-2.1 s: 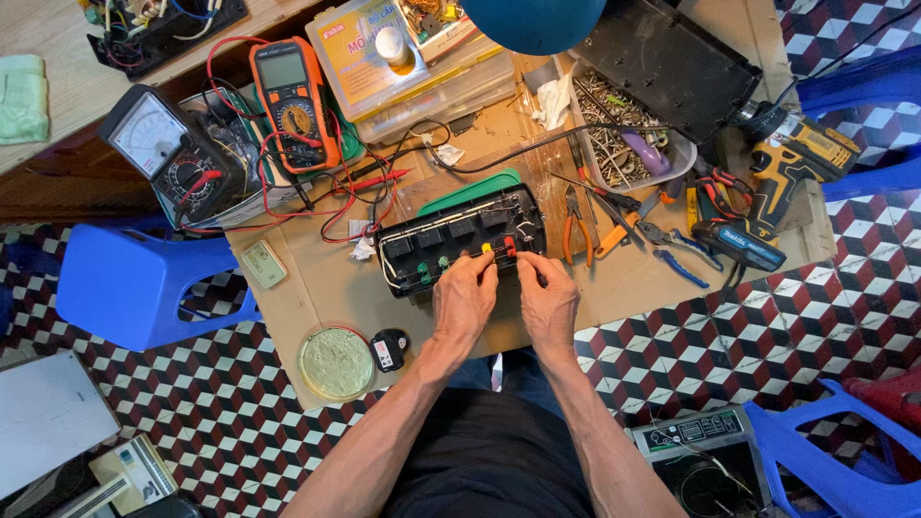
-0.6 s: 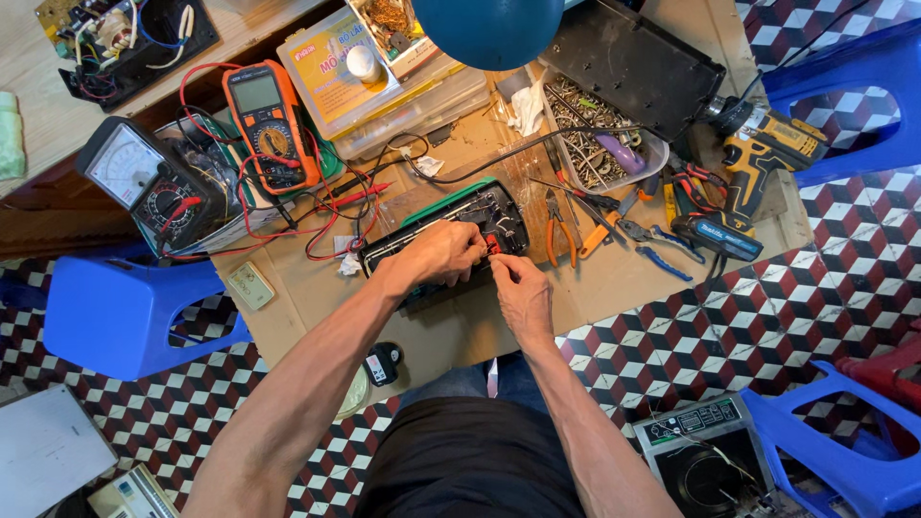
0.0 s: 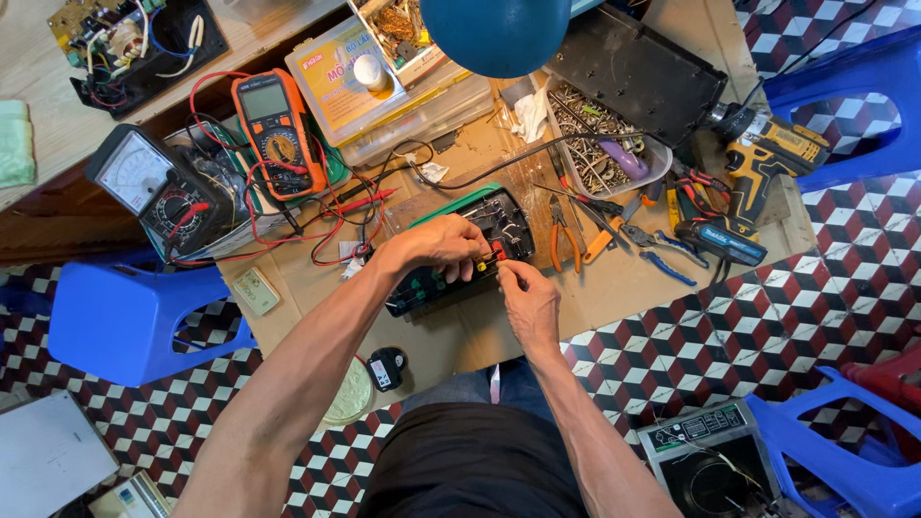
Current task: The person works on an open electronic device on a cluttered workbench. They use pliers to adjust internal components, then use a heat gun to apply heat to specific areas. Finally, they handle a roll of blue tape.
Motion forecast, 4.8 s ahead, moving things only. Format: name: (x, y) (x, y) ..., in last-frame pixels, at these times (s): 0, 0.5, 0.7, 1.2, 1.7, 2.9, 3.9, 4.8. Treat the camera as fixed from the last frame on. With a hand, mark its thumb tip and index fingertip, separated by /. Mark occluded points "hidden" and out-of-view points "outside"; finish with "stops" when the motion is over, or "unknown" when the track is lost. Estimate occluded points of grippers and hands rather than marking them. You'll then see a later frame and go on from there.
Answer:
left hand: (484, 247)/(486, 258) (481, 243)/(483, 256) (481, 241)/(482, 256) (484, 244)/(480, 262) (489, 246)/(485, 247) (502, 257)/(497, 227) (501, 251)/(493, 238) (497, 242)/(492, 239)
right hand: (502, 269)/(501, 264) (487, 255)/(496, 258) (488, 254)/(496, 257) (491, 250)/(496, 258) (506, 253)/(510, 259) (512, 248)/(516, 249) (518, 225)/(522, 238) (515, 247)/(518, 256)

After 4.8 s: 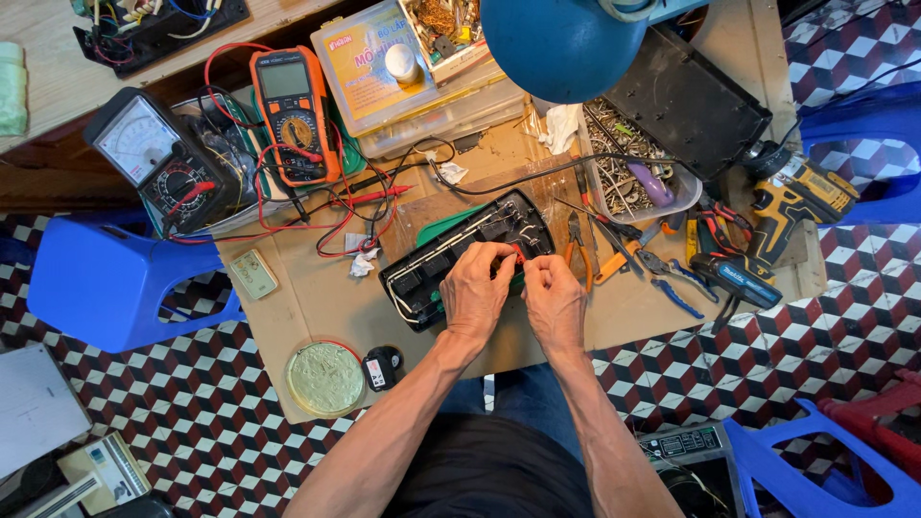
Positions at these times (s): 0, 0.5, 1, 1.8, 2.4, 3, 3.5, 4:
left hand: (511, 256)/(506, 253) (514, 253)/(509, 254) (515, 256)/(511, 251) (497, 269)/(494, 262) (505, 269)/(496, 254) (502, 248)/(500, 247) (497, 252)/(494, 252) (504, 250)/(505, 244)
right hand: (528, 263)/(530, 271) (524, 266)/(529, 269) (532, 247)/(534, 253) (519, 242)/(521, 244) (518, 241)/(520, 244) (513, 259)/(517, 250) (514, 257)/(517, 254) (518, 255)/(523, 255)

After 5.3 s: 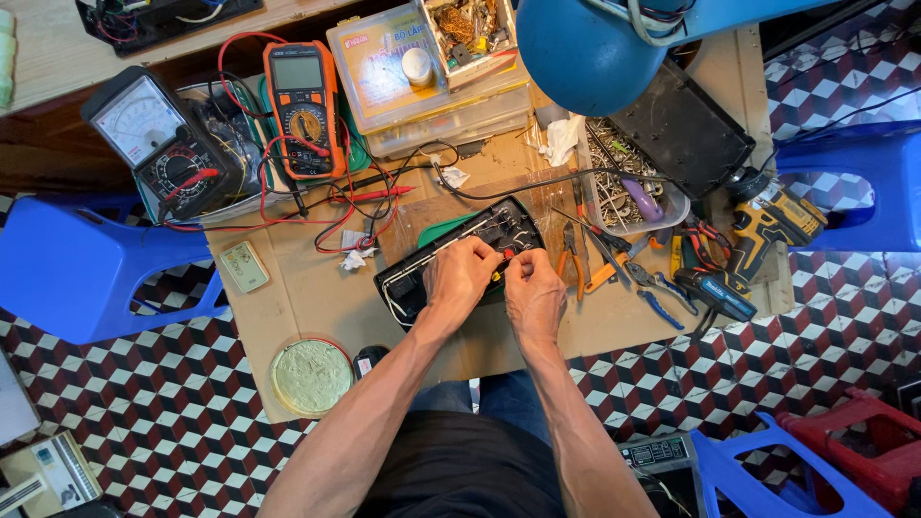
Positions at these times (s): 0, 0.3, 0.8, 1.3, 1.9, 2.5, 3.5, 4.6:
left hand: (498, 252)/(491, 258) (498, 258)/(493, 258) (496, 259)/(489, 258) (494, 257)/(494, 254) (502, 262)/(501, 263) (502, 258)/(500, 267) (566, 261)/(572, 256) (508, 318)/(512, 315)
right hand: (515, 259)/(519, 262) (517, 257)/(520, 263) (512, 259)/(519, 265) (515, 260)/(516, 258) (515, 257)/(517, 260) (516, 252)/(519, 256) (596, 247)/(579, 246) (565, 231)/(561, 242)

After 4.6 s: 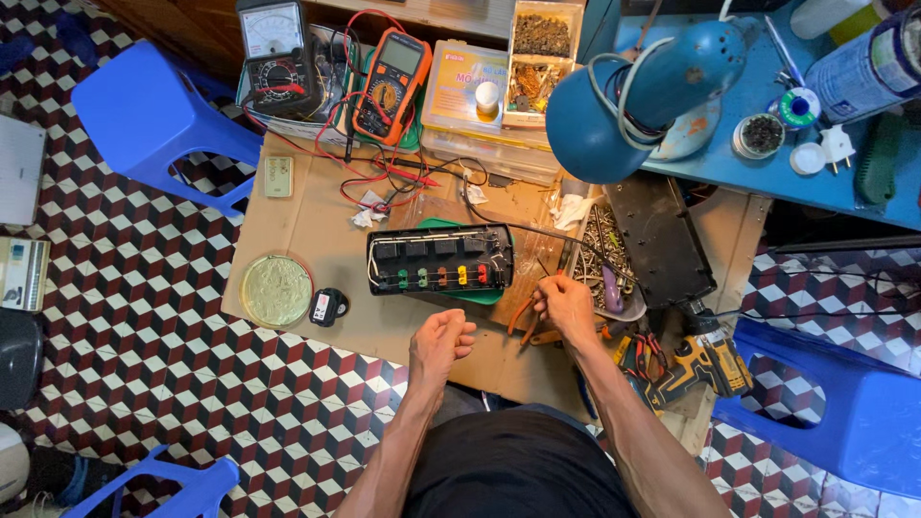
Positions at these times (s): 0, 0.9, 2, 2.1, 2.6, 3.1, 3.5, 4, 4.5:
yellow-handled pliers: (622, 348) (622, 348) (622, 348) (622, 348) (622, 348) (622, 348) (632, 362) (591, 356) (562, 312)
left hand: (457, 316)/(462, 319) (509, 261)/(506, 254) (507, 264)/(501, 261) (508, 265)/(502, 261) (507, 263)/(502, 255) (631, 372)/(619, 367) (625, 376)/(610, 369) (565, 380)/(559, 393) (502, 308)/(507, 312)
right hand: (542, 281)/(535, 289) (573, 321)/(567, 331) (646, 340)/(656, 337) (652, 337)/(651, 338) (702, 370)/(709, 368) (669, 387)/(692, 396) (681, 386)/(701, 394) (656, 386)/(614, 373) (570, 317)/(553, 310)

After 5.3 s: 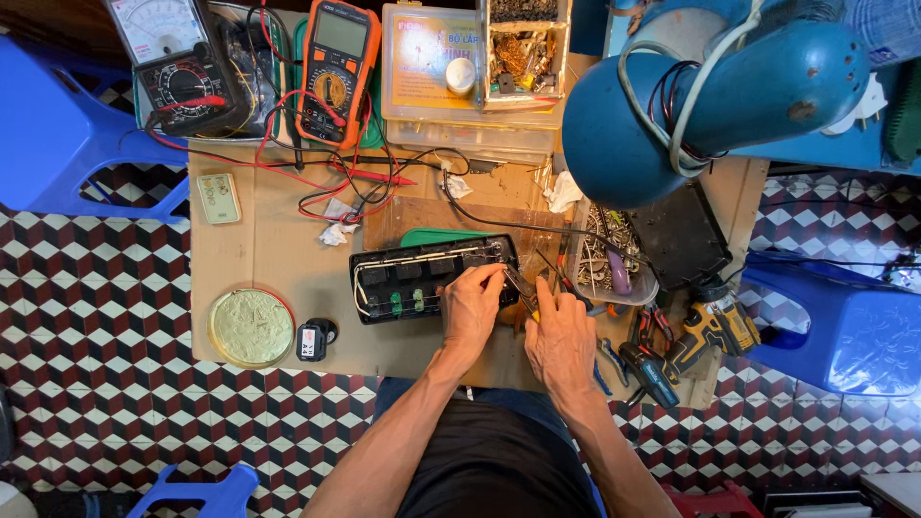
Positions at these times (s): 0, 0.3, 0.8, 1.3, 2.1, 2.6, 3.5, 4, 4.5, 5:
right hand: (530, 322)/(543, 277) (523, 319)/(539, 278) (520, 319)/(540, 282) (520, 322)/(539, 287) (521, 324)/(539, 292) (525, 326)/(539, 294) (527, 318)/(538, 303) (531, 328)/(542, 308) (534, 328)/(545, 295) (536, 320)/(541, 299)

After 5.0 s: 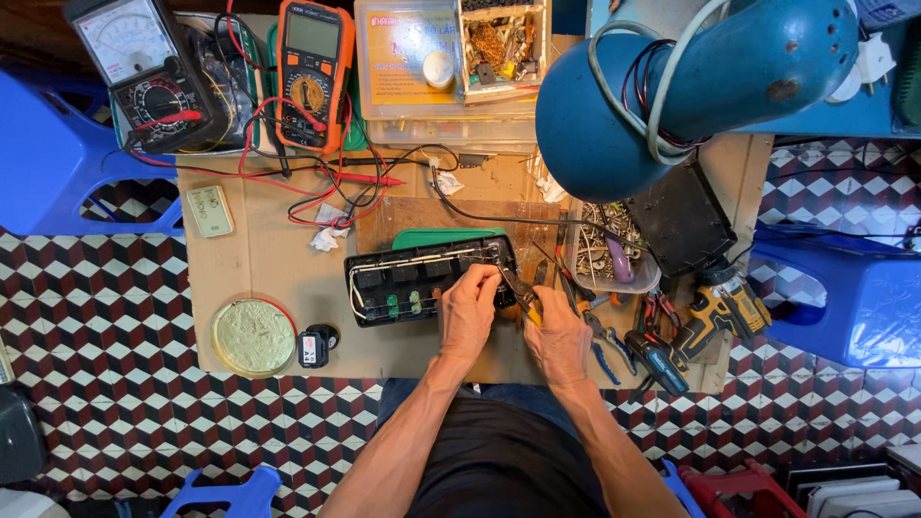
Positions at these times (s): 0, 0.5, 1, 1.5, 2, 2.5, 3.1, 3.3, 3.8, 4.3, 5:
yellow-handled pliers: (528, 302) (598, 276) (537, 308) (523, 312) (521, 312) (520, 311) (521, 309) (521, 308) (535, 295) stops
right hand: (532, 311)/(536, 289) (585, 268)/(579, 279) (526, 313)/(532, 319) (513, 321)/(533, 301) (509, 318)/(529, 295) (511, 320)/(529, 295) (518, 316)/(530, 303) (517, 315)/(529, 303) (535, 313)/(541, 279) (539, 309)/(541, 280) (520, 298)/(532, 284)

